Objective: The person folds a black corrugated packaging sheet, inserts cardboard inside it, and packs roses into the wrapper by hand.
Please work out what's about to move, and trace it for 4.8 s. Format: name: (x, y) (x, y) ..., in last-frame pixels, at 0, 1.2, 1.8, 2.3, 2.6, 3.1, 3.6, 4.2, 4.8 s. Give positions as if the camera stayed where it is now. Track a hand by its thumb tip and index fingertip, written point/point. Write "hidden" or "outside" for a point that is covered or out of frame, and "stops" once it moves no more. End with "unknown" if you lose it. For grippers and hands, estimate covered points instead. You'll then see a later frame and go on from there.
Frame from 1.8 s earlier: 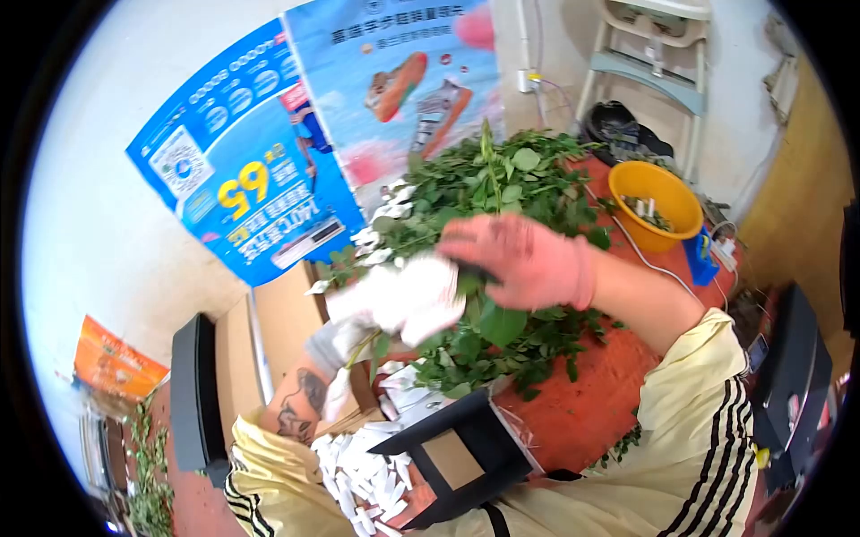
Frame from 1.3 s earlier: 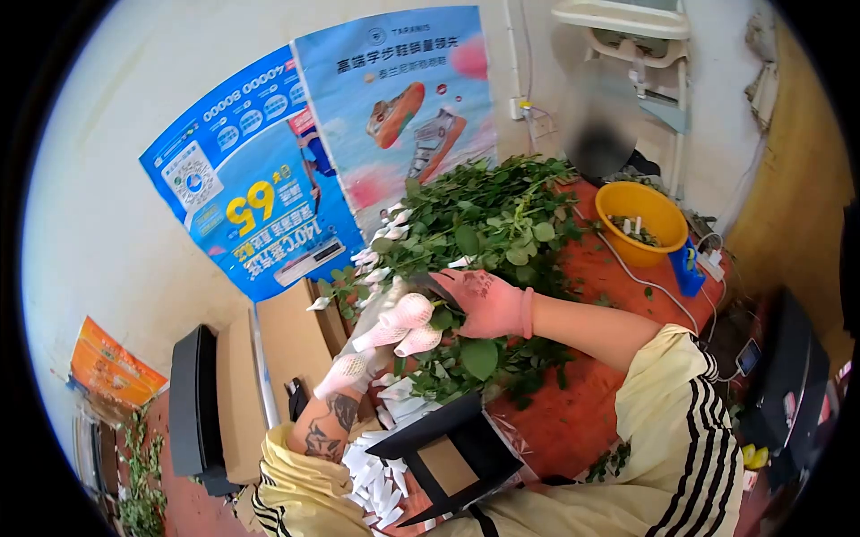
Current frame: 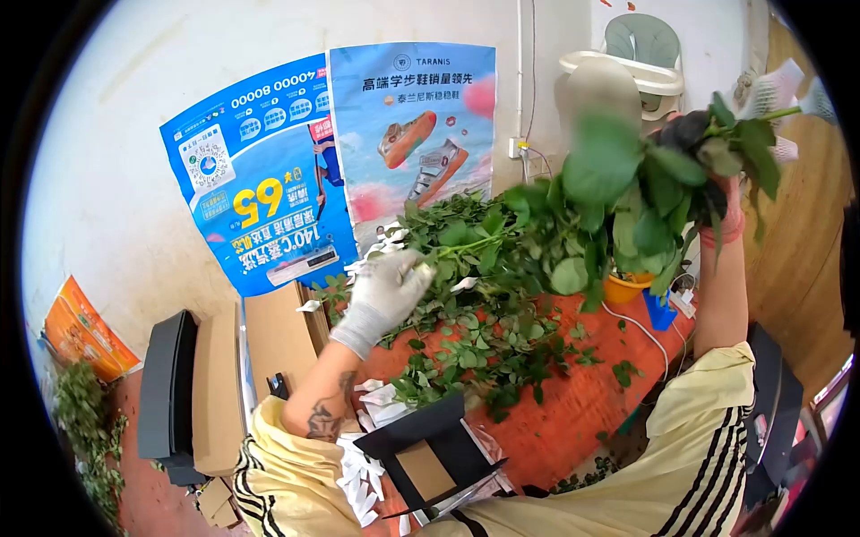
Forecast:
bunch of pink roses: (638, 195) (461, 457) (459, 450) (454, 462) (448, 456) (443, 462) (445, 462) (445, 454) (463, 452)
white mesh bud sleeve: hidden (396, 476) (411, 483) (419, 488) (420, 488) (418, 490) (419, 491) (427, 484) hidden
left hand: (426, 269)/(419, 264) (323, 442)/(322, 428) (403, 492)/(400, 477) (410, 497)/(408, 484) (412, 495)/(410, 486) (412, 500)/(406, 489) (409, 499)/(407, 488) (419, 478)/(412, 468) (442, 485)/(439, 459)
right hand: (714, 144)/(692, 126) (484, 441)/(462, 432) (475, 434)/(459, 428) (458, 457)/(439, 442) (447, 446)/(428, 429) (439, 454)/(419, 432) (456, 446)/(441, 430) (445, 432)/(445, 428) (468, 431)/(452, 421)

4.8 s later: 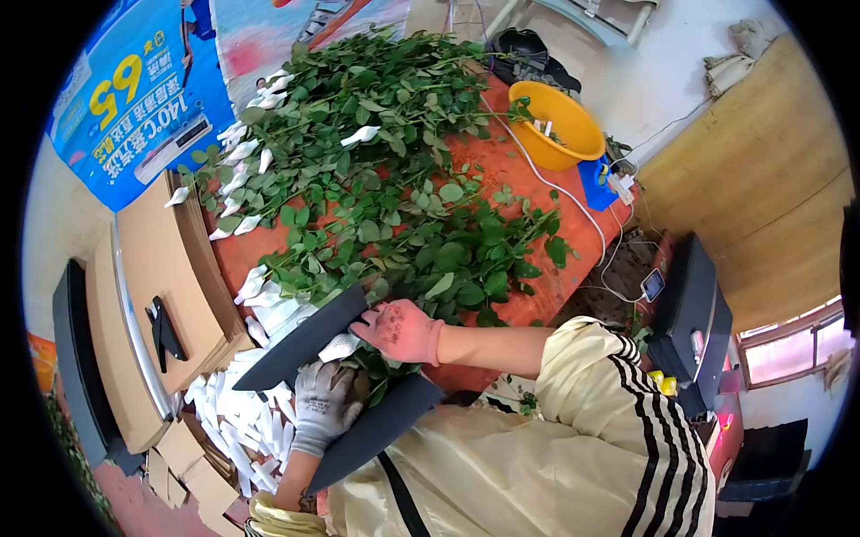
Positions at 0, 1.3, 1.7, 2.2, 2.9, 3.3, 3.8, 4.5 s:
bunch of pink roses: (376, 365) (412, 334) (410, 327) (384, 361) (361, 374) (351, 379) (342, 367) (343, 377)
white mesh bud sleeve: hidden (774, 51) hidden (454, 313) (321, 360) (316, 363) (309, 366) (309, 366)
left hand: (359, 410)/(349, 375) (357, 404)/(346, 369) (354, 405)/(344, 369) (337, 396)/(331, 368) (325, 385)/(319, 368) (316, 402)/(308, 387) (332, 430)/(326, 423) (322, 434)/(317, 431)
right hand: (378, 337)/(355, 325) (768, 81)/(755, 71) (816, 147)/(815, 152) (586, 249)/(538, 212) (365, 344)/(349, 337) (350, 350)/(337, 345) (375, 407)/(355, 392) (375, 399)/(353, 390)

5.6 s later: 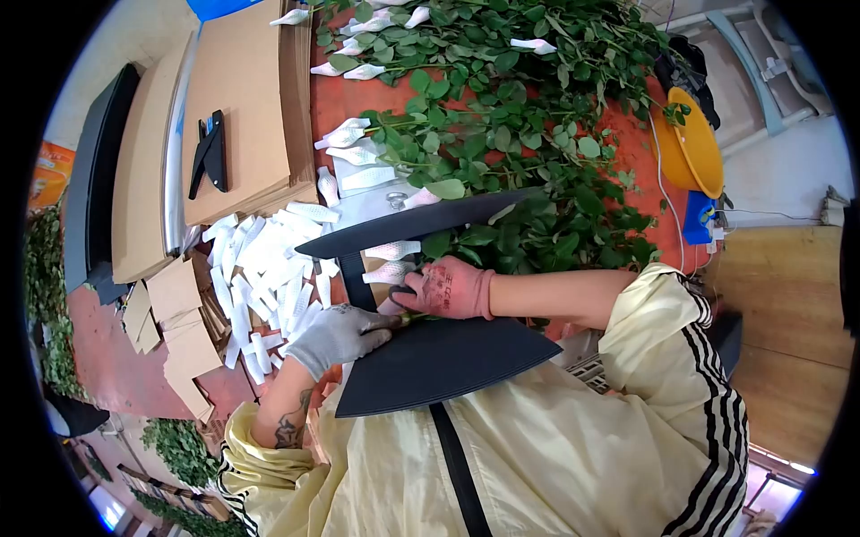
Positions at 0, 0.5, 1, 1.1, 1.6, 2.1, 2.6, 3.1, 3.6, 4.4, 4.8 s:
bunch of pink roses: (403, 274) (397, 277) (398, 278) (400, 280) (401, 290) (401, 289) (397, 283) (394, 277) (386, 284) (402, 296) (399, 297)
white mesh bud sleeve: (390, 303) (390, 303) (388, 299) (388, 299) (277, 276) hidden hidden hidden hidden hidden hidden
white mesh bud sleeve: (388, 274) (388, 274) (388, 274) (388, 274) (388, 274) (388, 274) (388, 274) (388, 274) (388, 274) (295, 273) hidden
left hand: (387, 335)/(391, 324) (387, 336)/(390, 324) (372, 311)/(369, 297) (365, 309)/(364, 298) (301, 305)/(301, 292) (388, 306)/(397, 294) (386, 307)/(394, 293) (392, 325)/(396, 306) (394, 329)/(400, 315) (305, 293)/(307, 281) (355, 316)/(358, 307)
right hand: (421, 300)/(399, 291) (424, 312)/(393, 283) (418, 303)/(399, 286) (424, 303)/(403, 285) (423, 294)/(411, 288) (430, 305)/(425, 293) (428, 318)/(422, 303) (424, 309)/(412, 280) (413, 298)/(394, 271) (419, 284)/(404, 263) (419, 283)/(406, 267)

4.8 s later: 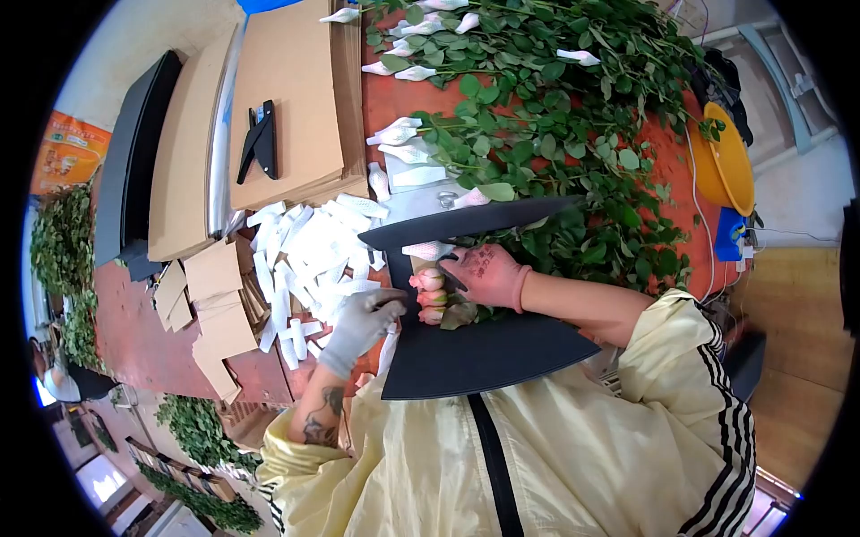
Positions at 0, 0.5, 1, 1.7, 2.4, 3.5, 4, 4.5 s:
left hand: (400, 308)/(403, 300) (405, 298)/(414, 292) (407, 301)/(417, 296) (412, 307)/(418, 297) (412, 308)/(416, 298) (418, 327)/(430, 318) (417, 330)/(436, 316) (416, 330)/(437, 313)
right hand: (464, 280)/(452, 264) (464, 291)/(451, 263) (496, 299)/(491, 292) (483, 301)/(469, 290) (479, 308)/(464, 292) (461, 320)/(464, 304) (462, 321)/(463, 303) (450, 293)/(435, 287)

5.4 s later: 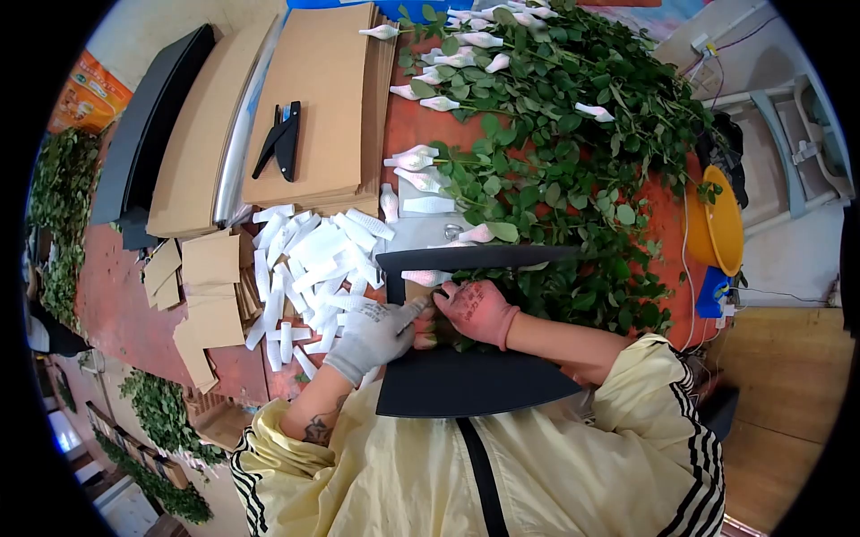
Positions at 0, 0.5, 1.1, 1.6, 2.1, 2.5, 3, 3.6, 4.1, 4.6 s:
bunch of pink roses: (437, 322) (437, 318) (439, 315) (440, 319) (440, 322) (440, 321) (440, 321) (441, 322) (445, 321) (473, 314)
white mesh bud sleeve: (426, 278) (418, 285) (420, 286) (420, 283) (420, 283) (405, 280) (407, 284) hidden hidden hidden
left hand: (410, 330)/(425, 301) (408, 334)/(423, 305) (407, 287)/(398, 286) (409, 285)/(395, 282) (402, 282)/(397, 274) (383, 280)/(375, 281) (389, 290)/(382, 288) (427, 341)/(437, 309) (424, 348)/(432, 314) (428, 322)/(427, 293)
right hand: (453, 311)/(450, 301) (450, 291)/(445, 271) (448, 284)/(443, 268) (453, 281)/(450, 264) (452, 279)/(447, 261) (453, 281)/(450, 265) (455, 280)/(452, 261) (446, 282)/(443, 268) (450, 285)/(448, 277) (527, 275)/(512, 246)

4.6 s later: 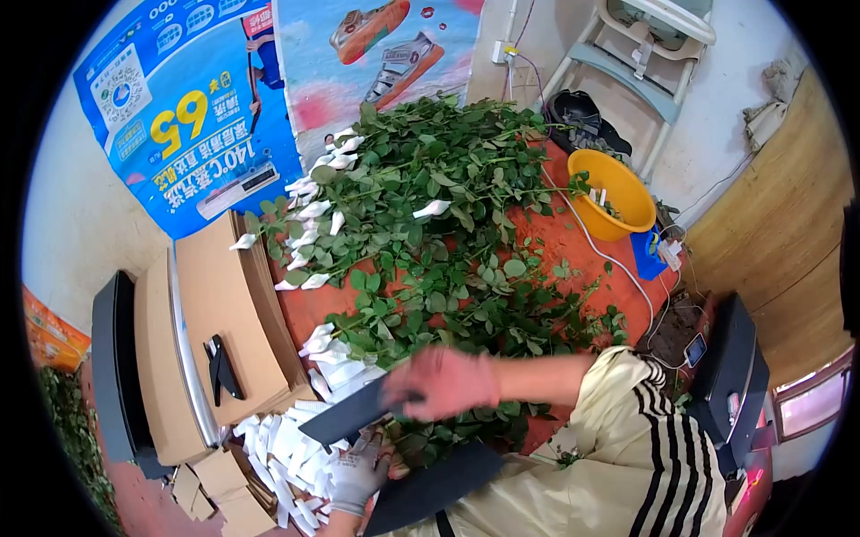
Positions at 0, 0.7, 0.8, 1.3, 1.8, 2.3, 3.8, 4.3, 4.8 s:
single leafy pink rose: (460, 204) (515, 179) (584, 125) (358, 201) hidden hidden hidden hidden hidden
single leafy pink rose: hidden hidden hidden hidden (352, 197) (478, 78) (380, 454) (441, 411) (529, 460)
white mesh bud sleeve: hidden hidden hidden hidden hidden (435, 29) (354, 482) hidden hidden
left hand: (387, 459)/(377, 438) (390, 461)/(378, 437) (390, 460)/(378, 437) (389, 458)/(377, 437) (384, 458)/(381, 439) (385, 457)/(375, 438) (337, 518)/(328, 504) (249, 509)/(228, 488) (538, 512)/(551, 503)
right hand: (407, 409)/(388, 394) (522, 176)/(520, 179) (580, 133)/(581, 119) (370, 204)/(367, 204) (359, 211)/(353, 195) (492, 84)/(496, 61) (408, 448)/(380, 437) (468, 421)/(448, 398) (513, 431)/(509, 413)

